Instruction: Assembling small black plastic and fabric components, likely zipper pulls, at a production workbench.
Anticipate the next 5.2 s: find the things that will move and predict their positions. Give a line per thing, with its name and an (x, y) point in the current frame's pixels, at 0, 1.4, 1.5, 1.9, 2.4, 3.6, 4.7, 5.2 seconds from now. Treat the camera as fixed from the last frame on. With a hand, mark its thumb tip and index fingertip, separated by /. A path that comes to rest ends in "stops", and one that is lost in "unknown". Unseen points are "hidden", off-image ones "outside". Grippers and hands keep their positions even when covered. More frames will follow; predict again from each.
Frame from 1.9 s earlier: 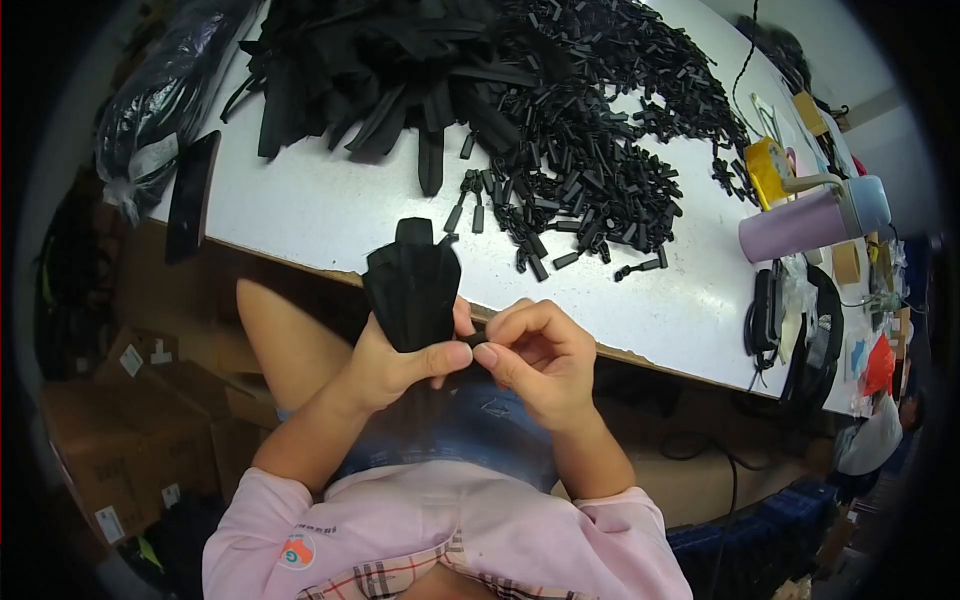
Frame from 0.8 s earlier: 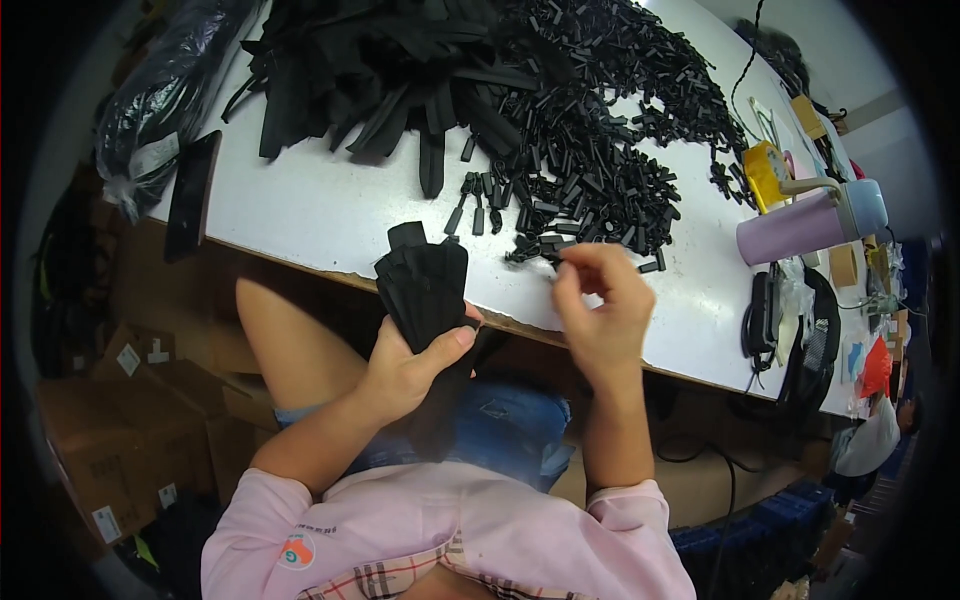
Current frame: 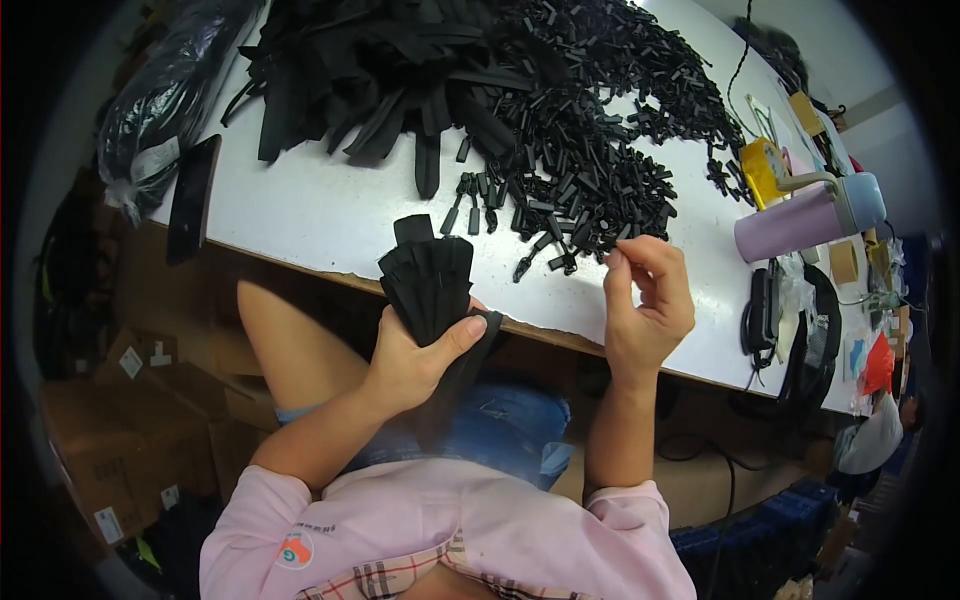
bundle of black zipper tapes: (427, 285) (433, 306) (434, 300) (421, 300) (422, 292) (423, 344) (434, 302) (408, 298)
black zipper slider with pull: (617, 249) (492, 338) (491, 335) hidden hidden hidden hidden hidden
black zipper slider with pull: (523, 267) (523, 267) (523, 267) (523, 267) (523, 267) (523, 267) (478, 313) (477, 310)
left hand: (480, 324)/(478, 314) (485, 347)/(490, 321) (484, 341)/(488, 318) (478, 333)/(481, 310) (470, 325)/(473, 322) (478, 358)/(472, 336) (477, 338)/(473, 323) (466, 323)/(466, 303)
right hand: (619, 258)/(624, 248) (499, 343)/(502, 342) (502, 337)/(503, 334) (491, 338)/(492, 332) (488, 327)/(495, 321) (492, 346)/(492, 350) (503, 338)/(495, 324) (493, 333)/(505, 312)

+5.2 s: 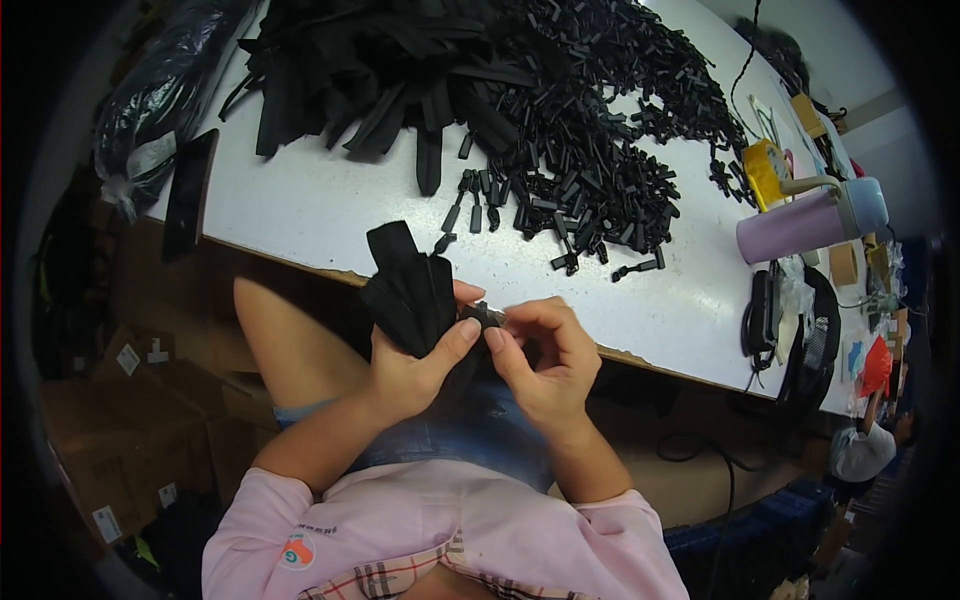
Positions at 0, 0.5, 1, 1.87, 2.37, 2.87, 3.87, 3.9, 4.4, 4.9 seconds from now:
bundle of black zipper tapes: (411, 297) (425, 298) (421, 303) (444, 291) (428, 297) (449, 292) (438, 289) (437, 289) (444, 292) (441, 299)
black zipper slider with pull: (483, 310) (491, 337) hidden hidden hidden hidden hidden hidden hidden hidden
black zipper slider with pull: (561, 228) (561, 228) (561, 228) (561, 228) (561, 228) (561, 228) (494, 313) (494, 313) (501, 275) (493, 288)
left hand: (471, 323)/(471, 302) (480, 340)/(489, 315) (476, 337)/(482, 311) (474, 326)/(475, 323) (483, 338)/(479, 324) (487, 326)/(491, 314) (490, 327)/(482, 316) (489, 326)/(481, 315) (496, 332)/(493, 318) (486, 332)/(483, 320)
right hand: (498, 333)/(512, 312) (505, 346)/(506, 343) (491, 346)/(487, 340) (475, 339)/(488, 310) (499, 343)/(498, 338) (569, 291)/(576, 269) (508, 332)/(511, 319) (507, 334)/(508, 323) (515, 330)/(518, 314) (512, 333)/(515, 321)

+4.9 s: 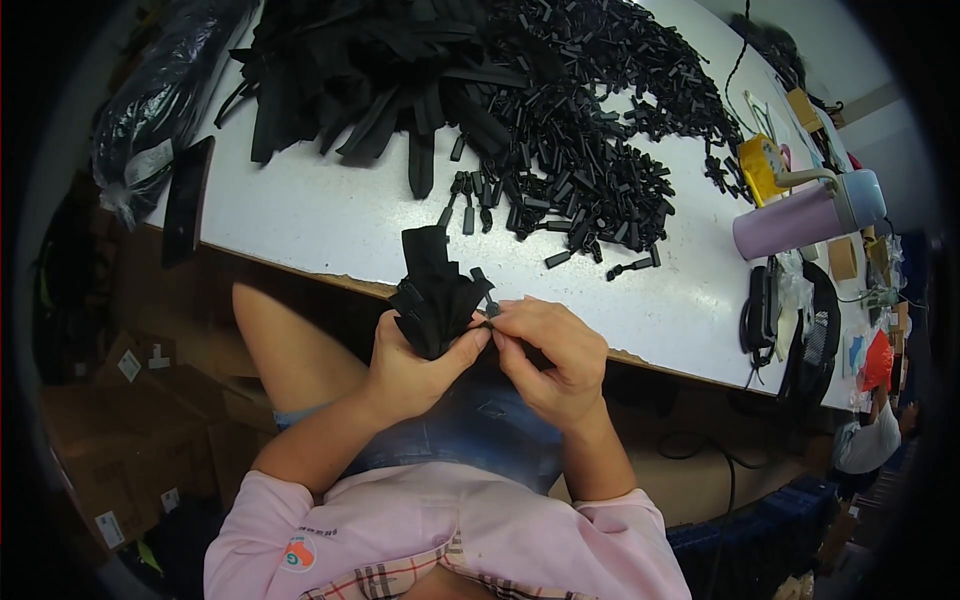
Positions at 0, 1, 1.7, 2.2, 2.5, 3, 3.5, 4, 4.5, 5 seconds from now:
bundle of black zipper tapes: (435, 301) (431, 290) (426, 303) (398, 284) (436, 286) (432, 293) (421, 290) (457, 323) (443, 400) (439, 291)
left hand: (479, 334)/(476, 322) (484, 331)/(492, 312) (483, 348)/(481, 327) (453, 310)/(459, 311) (459, 322)/(480, 302) (488, 379)/(480, 311) (461, 326)/(461, 330) (491, 360)/(483, 351) (499, 382)/(513, 375) (487, 335)/(484, 317)
right hand: (505, 334)/(508, 322) (499, 337)/(502, 332) (496, 351)/(493, 345) (460, 392)/(468, 374) (461, 357)/(466, 311) (465, 364)/(470, 351) (549, 259)/(589, 209) (535, 343)/(546, 326) (513, 359)/(512, 355) (610, 270)/(616, 258)

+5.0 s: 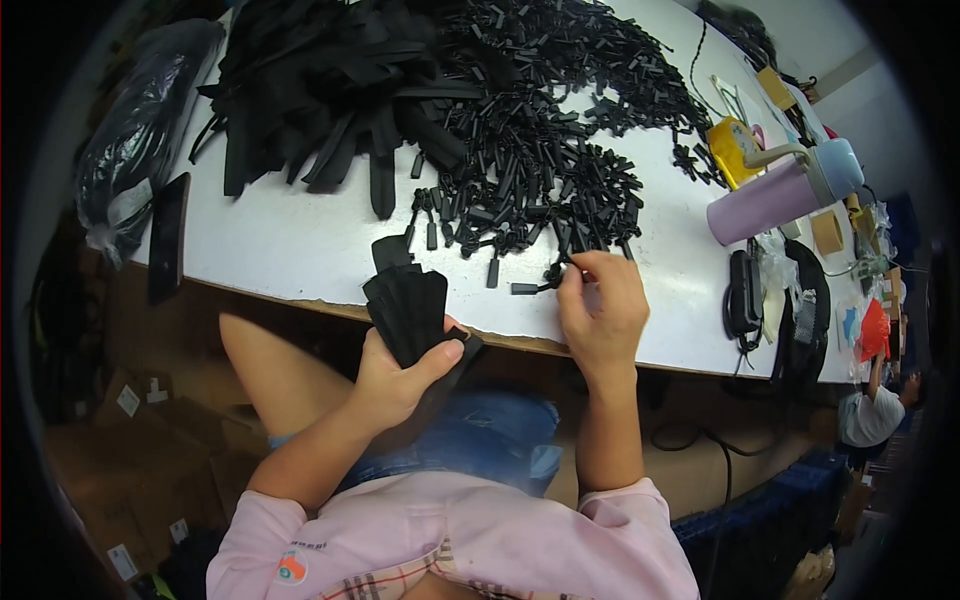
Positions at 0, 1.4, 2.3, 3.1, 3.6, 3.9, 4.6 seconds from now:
bundle of black zipper tapes: (406, 307) (402, 312) (397, 312) (433, 318) (404, 358) (404, 305) (420, 308)
black zipper slider with pull: (564, 243) (461, 347) hidden hidden hidden hidden hidden
black zipper slider with pull: hidden (561, 242) (561, 242) (561, 242) (561, 242) (561, 242) (471, 322)
left hand: (456, 346)/(453, 329) (456, 354)/(467, 333) (447, 348)/(453, 341) (462, 357)/(460, 350) (459, 369)/(465, 356) (448, 333)/(450, 323) (464, 342)/(462, 332)
right hand: (576, 269)/(580, 258) (473, 358)/(471, 354) (467, 357)/(472, 347) (455, 352)/(462, 332) (469, 360)/(462, 359) (542, 280)/(550, 269) (491, 338)/(487, 324)

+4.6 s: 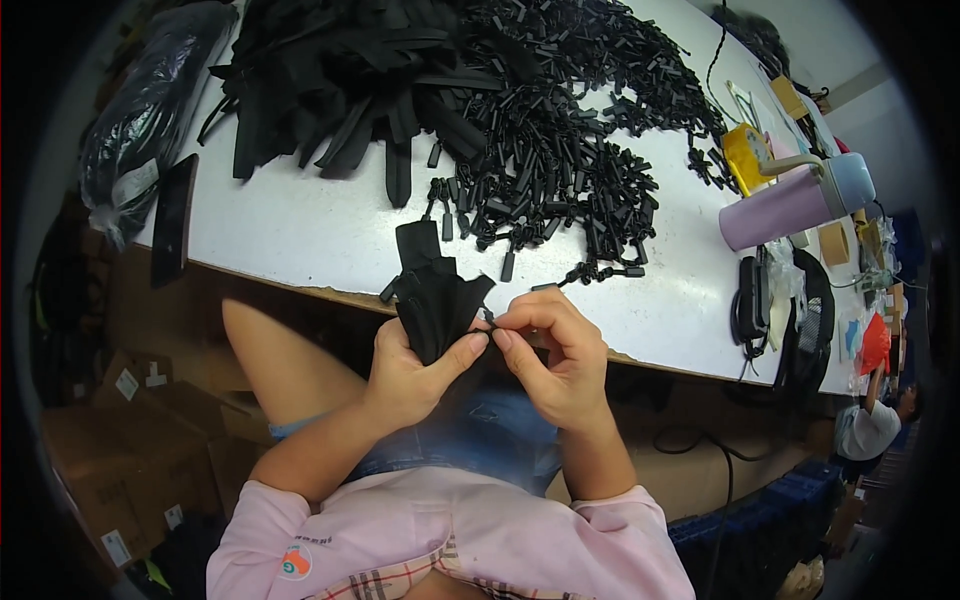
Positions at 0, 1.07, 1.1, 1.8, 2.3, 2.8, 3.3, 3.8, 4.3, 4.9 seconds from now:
bundle of black zipper tapes: (435, 300) (401, 302) (402, 299) (418, 289) (415, 292) (418, 286) (412, 309) (416, 315) (436, 314) (424, 312)
left hand: (479, 337)/(477, 326) (459, 329)/(459, 312) (457, 328)/(456, 311) (466, 342)/(470, 325) (463, 339)/(470, 326) (465, 333)/(470, 324) (466, 344)/(473, 331) (461, 345)/(461, 338) (464, 364)/(474, 343) (465, 353)/(474, 337)
right hand: (506, 334)/(503, 319) (483, 337)/(482, 326) (482, 337)/(481, 327) (483, 351)/(487, 354) (488, 350)/(491, 349) (480, 346)/(478, 342) (487, 352)/(477, 349) (471, 357)/(480, 346) (483, 334)/(495, 296) (482, 354)/(481, 354)

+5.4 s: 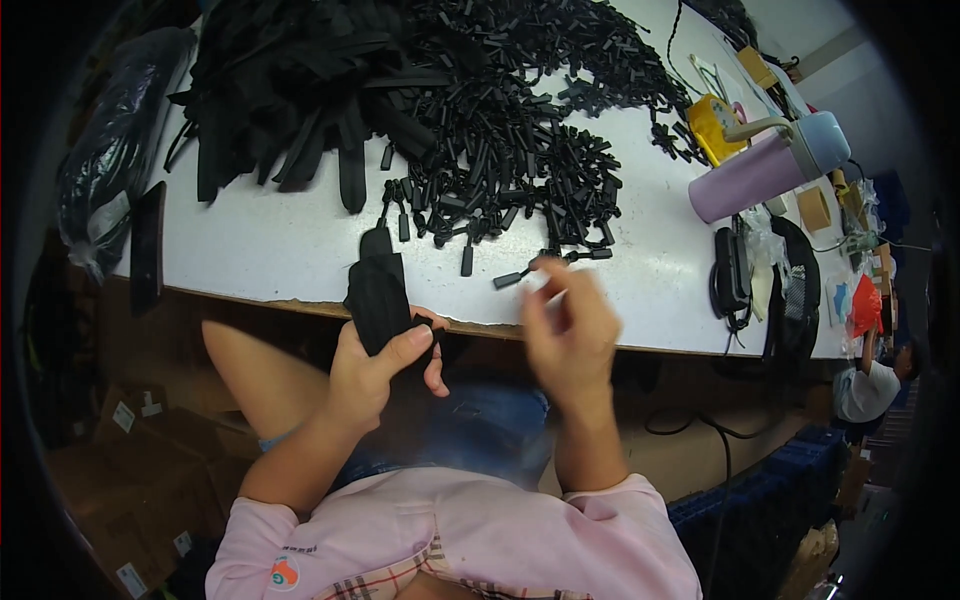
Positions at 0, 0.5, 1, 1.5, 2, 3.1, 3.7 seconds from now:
bundle of black zipper tapes: (379, 297) (400, 301) (392, 305) (402, 306) (373, 301) stops
black zipper slider with pull: (597, 253) (526, 275) (434, 304) (431, 296) (424, 297) hidden hidden
left hand: (427, 330)/(439, 326) (448, 337)/(448, 328) (449, 341)/(450, 332) (444, 342)/(440, 331) (439, 336)/(439, 323) (434, 340)/(436, 321) (427, 339)/(432, 344)
right hand: (533, 293)/(543, 269) (580, 278)/(584, 270) (476, 341)/(472, 328) (468, 341)/(461, 326) (459, 331)/(465, 309) (453, 341)/(454, 338) (441, 355)/(448, 342)

